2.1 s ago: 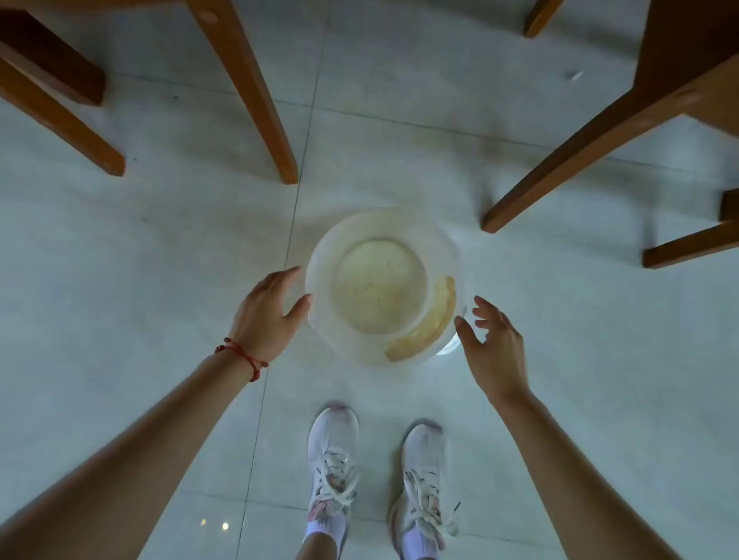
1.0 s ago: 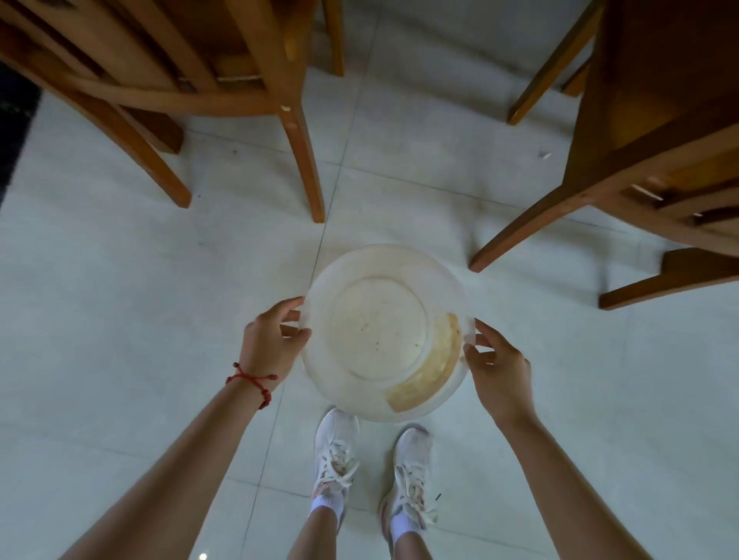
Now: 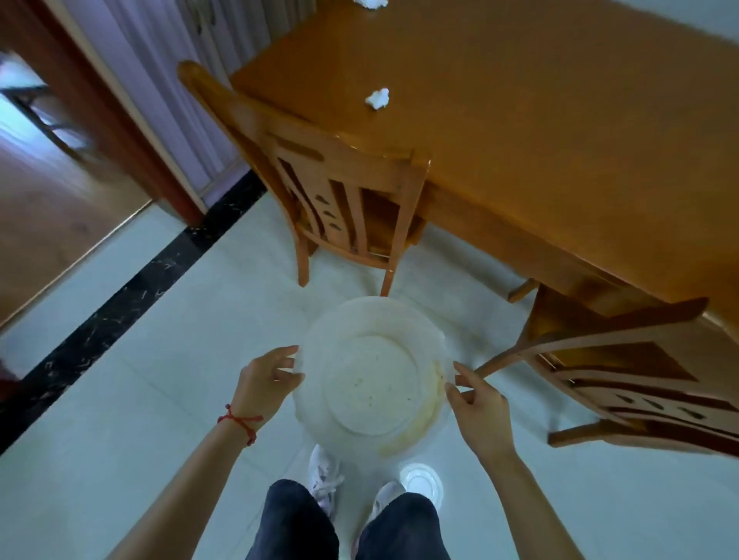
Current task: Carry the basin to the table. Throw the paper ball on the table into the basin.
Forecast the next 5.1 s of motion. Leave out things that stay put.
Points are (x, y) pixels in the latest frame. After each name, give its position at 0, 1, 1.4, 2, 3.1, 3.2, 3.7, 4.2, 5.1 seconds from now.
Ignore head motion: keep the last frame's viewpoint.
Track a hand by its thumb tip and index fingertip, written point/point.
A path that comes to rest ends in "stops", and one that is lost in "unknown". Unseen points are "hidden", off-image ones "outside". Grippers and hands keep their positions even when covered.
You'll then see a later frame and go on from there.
translucent plastic basin: (372, 380) (147, 289) (135, 222) (111, 131) (184, 25) (194, 18) outside outside (276, 13)
left hand: (302, 372)/(299, 349) (70, 302)/(71, 283) (66, 238)/(65, 221) (62, 140)/(64, 114) (145, 17)/(152, 10) (158, 12)/(164, 1) outside outside outside
right hand: (447, 379)/(449, 360) (223, 271)/(232, 257) (199, 204)/(208, 198) (172, 137)/(161, 127) (229, 28)/(234, 29) (237, 21)/(243, 22) outside/(273, 5) outside outside

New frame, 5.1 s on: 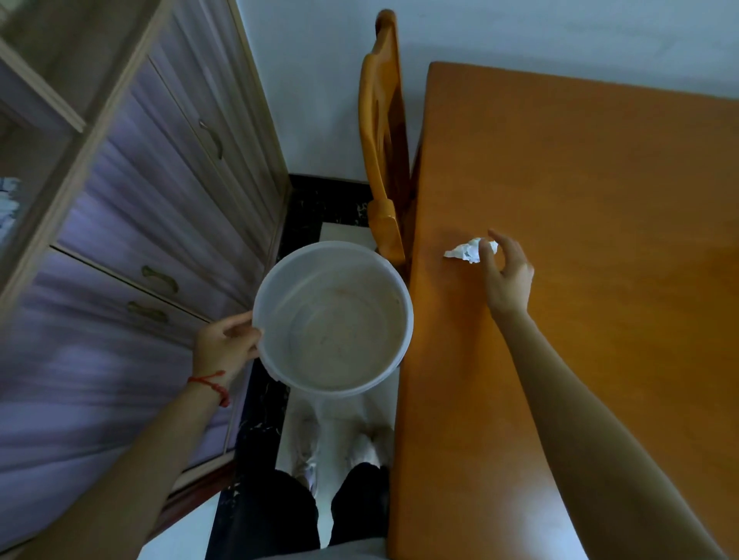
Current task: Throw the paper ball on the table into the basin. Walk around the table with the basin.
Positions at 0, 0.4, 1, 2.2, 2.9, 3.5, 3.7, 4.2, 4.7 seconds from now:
translucent plastic basin: (333, 319) (333, 320) (332, 322) (320, 333) (265, 402) (264, 504) (266, 557) outside outside
elongated crumpled white paper ball: (470, 251) (458, 259) (451, 290) (326, 355) (273, 423) (269, 526) outside outside outside
left hand: (262, 330)/(258, 312) (261, 332)/(259, 311) (262, 330)/(258, 310) (251, 345)/(246, 326) (192, 392)/(196, 369) (189, 474)/(199, 444) (185, 533)/(195, 499) outside outside
right hand: (483, 242)/(485, 233) (454, 248)/(457, 240) (444, 278)/(446, 268) (356, 319)/(364, 303) (337, 411)/(336, 401) (339, 536)/(342, 525) outside outside outside

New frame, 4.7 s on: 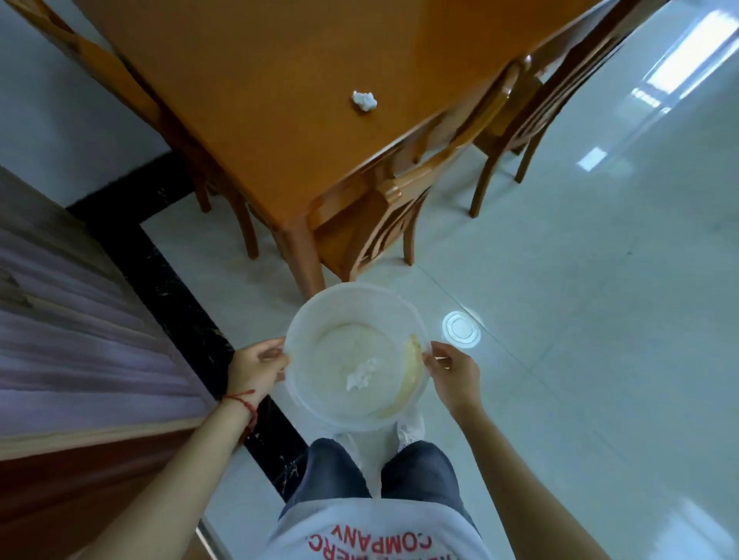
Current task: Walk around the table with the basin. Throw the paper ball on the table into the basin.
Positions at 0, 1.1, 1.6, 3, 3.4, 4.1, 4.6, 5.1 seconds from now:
translucent plastic basin: (357, 357) (575, 241) (579, 163) (531, 114) (543, 117) (535, 108) (525, 116) (523, 118)
elongated crumpled white paper ball: (363, 374) (577, 263) (587, 178) (544, 115) (553, 114) (544, 105) (530, 110) (525, 112)
left hand: (290, 355)/(284, 339) (515, 231)/(502, 223) (531, 165)/(513, 162) (540, 144)/(525, 153) (566, 148)/(553, 161) (561, 141)/(548, 156) (559, 139)/(549, 152) (553, 148)/(547, 147)
right hand: (425, 352)/(423, 347) (641, 240)/(633, 236) (635, 148)/(626, 149) (528, 81)/(520, 83) (525, 78)/(521, 88) (513, 69)/(507, 79) (462, 35)/(450, 47) (397, 63)/(381, 69)

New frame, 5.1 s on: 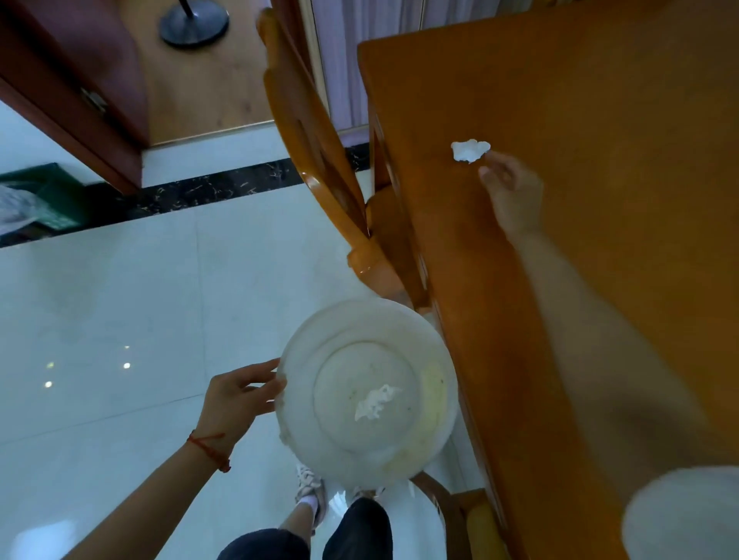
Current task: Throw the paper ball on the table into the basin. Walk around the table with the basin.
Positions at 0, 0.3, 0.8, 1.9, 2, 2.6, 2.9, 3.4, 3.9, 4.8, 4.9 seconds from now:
translucent plastic basin: (366, 391) (367, 393) (367, 391) (367, 385) (365, 386) (298, 375) (270, 380) (271, 447) outside outside outside
elongated crumpled white paper ball: (375, 403) (375, 399) (374, 400) (366, 408) (364, 409) (299, 400) (265, 405) (263, 467) outside outside outside
crumpled white paper ball: (469, 150) (466, 150) (466, 188) (383, 382) (382, 384) (332, 369) (308, 380) (312, 456) outside outside outside
left hand: (282, 380)/(284, 360) (282, 378)/(285, 360) (283, 379)/(285, 359) (284, 374)/(283, 355) (282, 374)/(281, 356) (229, 352)/(234, 335) (205, 340)/(216, 323) (229, 376)/(244, 360) (247, 465)/(269, 446) outside outside
right hand: (485, 165)/(486, 150) (450, 150)/(457, 132) (451, 195)/(455, 176) (383, 375)/(388, 347) (385, 372)/(392, 345) (373, 356)/(387, 341) (346, 405)/(372, 396) (331, 522)/(347, 509) outside outside outside

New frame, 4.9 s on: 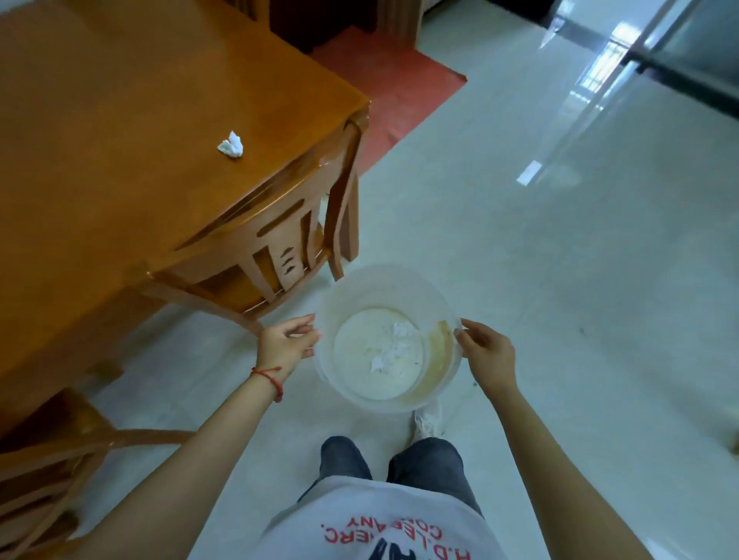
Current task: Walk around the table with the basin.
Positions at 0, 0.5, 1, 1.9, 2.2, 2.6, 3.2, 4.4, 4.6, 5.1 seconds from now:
translucent plastic basin: (387, 338) (485, 268) (496, 181) (472, 66) (448, 59) (410, 52) (390, 46) (436, 101) (435, 108) (414, 131)
elongated crumpled white paper ball: (385, 359) (486, 287) (499, 195) (485, 70) (462, 63) (424, 51) (398, 43) (436, 93) (437, 100) (418, 122)
crumpled white paper ball: (403, 330) (504, 262) (513, 175) (481, 54) (455, 45) (411, 38) (380, 35) (417, 95) (418, 101) (402, 127)
left hand: (320, 331)/(311, 316) (420, 255)/(407, 246) (439, 170)/(427, 165) (433, 81)/(417, 83) (418, 77)/(402, 84) (390, 79)/(379, 87) (392, 73)/(384, 83) (474, 121)/(470, 135) (476, 127)/(472, 142) (459, 139)/(458, 154)
right hand: (457, 329)/(453, 322) (557, 259)/(551, 253) (559, 167)/(553, 167) (507, 34)/(498, 35) (470, 24)/(461, 27) (421, 14)/(413, 16) (376, 15)/(370, 19) (395, 78)/(387, 87) (393, 85)/(383, 95) (359, 82)/(350, 93)

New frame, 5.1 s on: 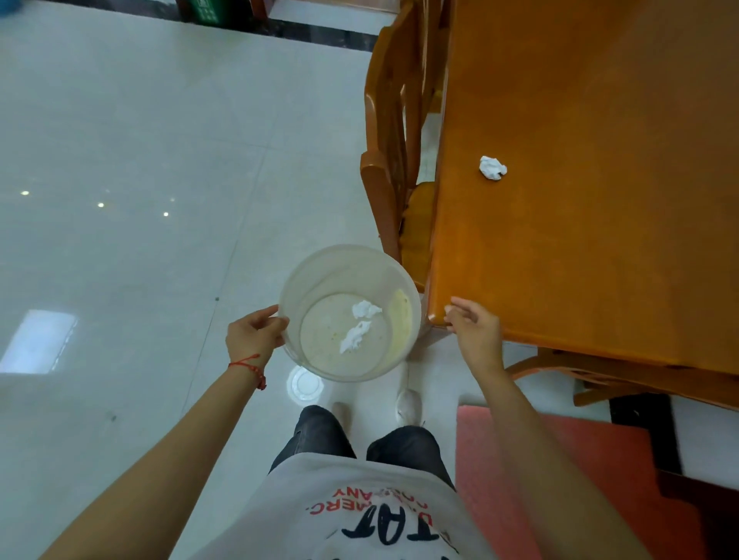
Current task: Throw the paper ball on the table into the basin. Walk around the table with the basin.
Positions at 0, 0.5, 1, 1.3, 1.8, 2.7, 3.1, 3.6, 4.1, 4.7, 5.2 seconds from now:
translucent plastic basin: (350, 313) (357, 294) (358, 288) (360, 291) (359, 293) (356, 305) (329, 325) (328, 366) (410, 442) (531, 490) (603, 513)
elongated crumpled white paper ball: (354, 336) (366, 313) (370, 300) (373, 303) (373, 306) (363, 318) (336, 341) (338, 385) (411, 467) (516, 513) (584, 530)
crumpled white paper ball: (366, 309) (372, 287) (376, 273) (378, 277) (377, 280) (370, 291) (350, 315) (357, 359) (438, 446) (555, 510) (628, 537)
crumpled white paper ball: (492, 169) (492, 169) (493, 166) (483, 174) (478, 224) (386, 321) (363, 346) (364, 391) (432, 474) (522, 532) (579, 554)
left hand: (287, 320)/(280, 308) (299, 308)/(288, 300) (302, 300)/(290, 292) (305, 302)/(293, 296) (306, 306)/(294, 299) (298, 315)/(290, 307) (262, 328)/(257, 316) (261, 357)/(260, 343) (343, 407)/(345, 388) (480, 416)/(482, 400) (556, 429)/(559, 414)
right hand: (447, 307)/(449, 298) (486, 230)/(486, 221) (489, 153)/(492, 141) (471, 167)/(472, 157) (460, 215)/(463, 203) (388, 276)/(393, 260) (384, 308)/(393, 289) (396, 367)/(402, 353) (485, 473)/(487, 455) outside/(606, 551) outside

